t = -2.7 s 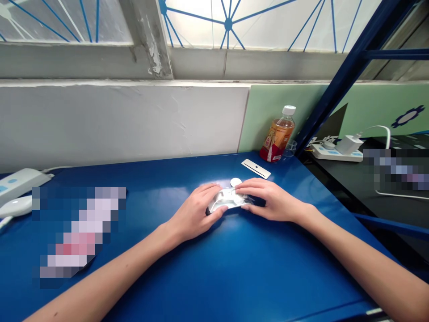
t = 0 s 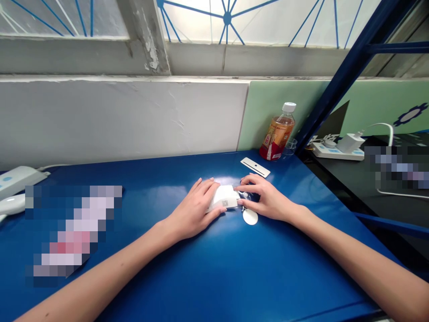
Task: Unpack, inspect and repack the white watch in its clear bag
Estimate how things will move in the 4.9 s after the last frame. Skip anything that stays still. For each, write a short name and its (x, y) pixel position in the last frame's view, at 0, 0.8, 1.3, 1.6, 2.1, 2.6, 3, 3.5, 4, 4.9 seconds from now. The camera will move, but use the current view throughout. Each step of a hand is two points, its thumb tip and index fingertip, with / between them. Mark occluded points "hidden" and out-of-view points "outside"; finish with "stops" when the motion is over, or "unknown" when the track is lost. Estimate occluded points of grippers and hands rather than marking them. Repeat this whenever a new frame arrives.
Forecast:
white wristwatch: (240, 194) (244, 192) (247, 183) (253, 180) (243, 167) (221, 175) (221, 176) (221, 174) stops
clear plastic bag with white card and round tag: (224, 198) (220, 197) (214, 192) (217, 197) (219, 204) (200, 192) stops
left hand: (224, 209)/(224, 190) (222, 210)/(221, 184) (218, 203)/(215, 183) (222, 210)/(219, 188) (233, 204)/(234, 192) (229, 186)/(241, 195) (229, 189)/(241, 199) (228, 189)/(241, 199) (229, 187)/(241, 196) (230, 190)/(244, 194)
right hand: (239, 203)/(233, 192) (243, 202)/(237, 187) (246, 189)/(243, 183) (246, 182)/(251, 188) (244, 147)/(228, 149) (223, 149)/(202, 160) (226, 148)/(202, 163) (233, 138)/(204, 162) (228, 148)/(204, 158) (219, 152)/(204, 155)

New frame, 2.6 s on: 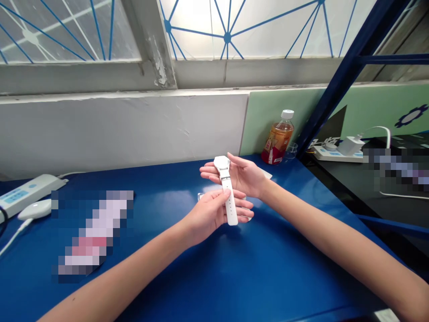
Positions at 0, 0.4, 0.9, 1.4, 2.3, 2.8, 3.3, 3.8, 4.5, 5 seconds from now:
white wristwatch: (225, 179) (225, 180) (226, 179) (226, 178) (227, 177) (229, 179) (229, 182) (229, 181) (235, 167) (225, 174)
left hand: (233, 189)/(244, 197) (233, 193)/(245, 202) (233, 193)/(245, 201) (233, 191)/(245, 199) (234, 194)/(247, 197) (237, 202)/(250, 199) (234, 203)/(250, 202) (234, 202)/(249, 202) (208, 174)/(235, 184) (229, 187)/(235, 185)
right hand: (227, 155)/(208, 166) (230, 154)/(208, 168) (236, 145)/(210, 168) (231, 154)/(209, 164) (223, 158)/(210, 161) (223, 162)/(211, 165) (232, 149)/(208, 167) (232, 150)/(209, 166) (235, 146)/(235, 148) (222, 160)/(214, 163)

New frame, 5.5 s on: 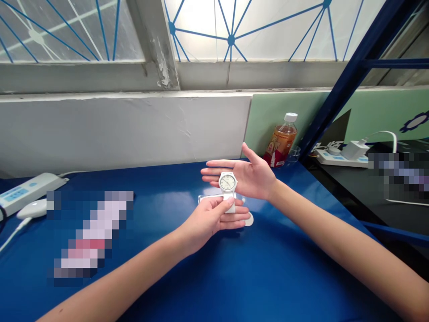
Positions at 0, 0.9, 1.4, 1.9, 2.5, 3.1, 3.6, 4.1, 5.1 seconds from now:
white wristwatch: (228, 186) (232, 194) (246, 193) (245, 198) (236, 203) hidden hidden hidden hidden
clear plastic bag with white card and round tag: (214, 199) (214, 199) (223, 208) (224, 203) (225, 205) (225, 206) (227, 205) stops
left hand: (238, 198)/(244, 205) (219, 199)/(227, 186) (230, 218)/(225, 197) (228, 213)/(225, 197) (230, 214)/(227, 198) stops
right hand: (240, 143)/(210, 165) (240, 192)/(234, 185) (253, 189)/(249, 187) (248, 197)/(243, 194) (247, 208)/(233, 203) (250, 211)/(232, 206) (238, 234)/(233, 200) (238, 242)/(232, 202) (241, 213)/(238, 189)

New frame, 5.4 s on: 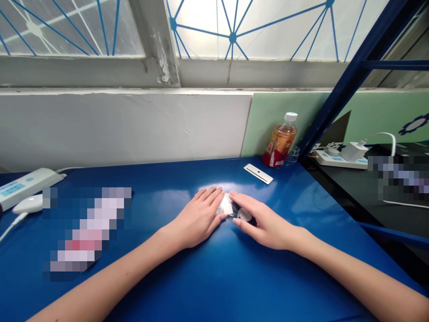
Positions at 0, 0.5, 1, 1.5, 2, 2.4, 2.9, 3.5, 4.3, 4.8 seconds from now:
white wristwatch: hidden hidden hidden hidden hidden hidden (245, 196) (236, 208) (230, 205) (230, 205)
clear plastic bag with white card and round tag: (226, 205) (226, 204) (226, 205) (226, 204) (226, 204) (228, 205) (241, 202) (237, 215) (230, 210) (230, 210)
left hand: (226, 215)/(227, 195) (226, 215)/(227, 195) (227, 215)/(225, 194) (227, 215)/(226, 195) (226, 215)/(226, 195) (226, 216)/(231, 193) (214, 201)/(220, 184) (228, 229)/(233, 198) (227, 227)/(229, 192) (228, 230)/(222, 188)
right hand: (236, 223)/(228, 196) (235, 223)/(228, 197) (238, 224)/(227, 197) (235, 227)/(227, 197) (230, 228)/(225, 198) (245, 204)/(230, 191) (257, 189)/(255, 193) (243, 194)/(238, 189) (238, 233)/(231, 192) (238, 233)/(234, 190)

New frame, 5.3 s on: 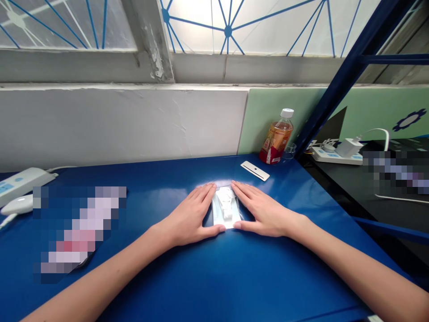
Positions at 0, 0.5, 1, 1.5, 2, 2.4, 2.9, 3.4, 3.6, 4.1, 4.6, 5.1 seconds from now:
clear plastic bag with white card and round tag: (227, 207) (227, 207) (227, 207) (223, 203) (223, 202) (222, 203) (222, 203) (224, 204) (223, 203) (224, 198) (227, 205) (225, 206)
left hand: (224, 229)/(219, 188) (225, 231)/(218, 186) (225, 232)/(220, 187) (213, 209)/(219, 188) (218, 217)/(221, 190) (217, 222)/(215, 190) (217, 224)/(214, 191) (216, 222)/(214, 188) (217, 222)/(217, 194) (211, 205)/(215, 196) (216, 219)/(218, 191) (218, 224)/(218, 193)
right hand: (235, 229)/(231, 186) (237, 226)/(230, 185) (239, 227)/(230, 185) (240, 201)/(238, 193) (241, 208)/(231, 185) (240, 216)/(233, 190) (241, 219)/(235, 191) (242, 218)/(237, 192) (241, 216)/(234, 191) (244, 201)/(234, 197) (242, 196)/(234, 188) (241, 222)/(231, 189)

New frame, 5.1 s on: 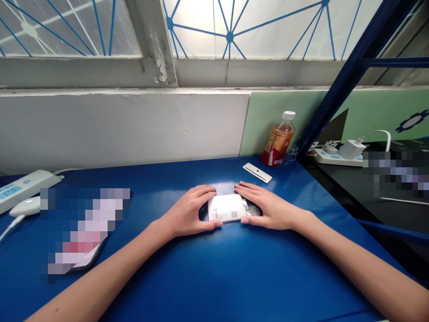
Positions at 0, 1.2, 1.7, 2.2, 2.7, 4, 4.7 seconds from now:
white wristwatch: hidden hidden hidden hidden hidden (242, 198) (257, 188)
clear plastic bag with white card and round tag: (228, 207) (228, 207) (227, 208) (226, 208) (225, 207) (222, 203) (221, 202)
left hand: (221, 225)/(221, 195) (227, 220)/(224, 192) (227, 224)/(225, 193) (224, 223)/(223, 196) (219, 219)/(219, 196) (221, 215)/(220, 189) (223, 214)/(219, 190)
right hand: (244, 223)/(233, 191) (238, 210)/(234, 187) (241, 205)/(232, 191) (250, 200)/(233, 188) (248, 200)/(243, 203) (250, 205)/(241, 192) (256, 194)/(252, 186)

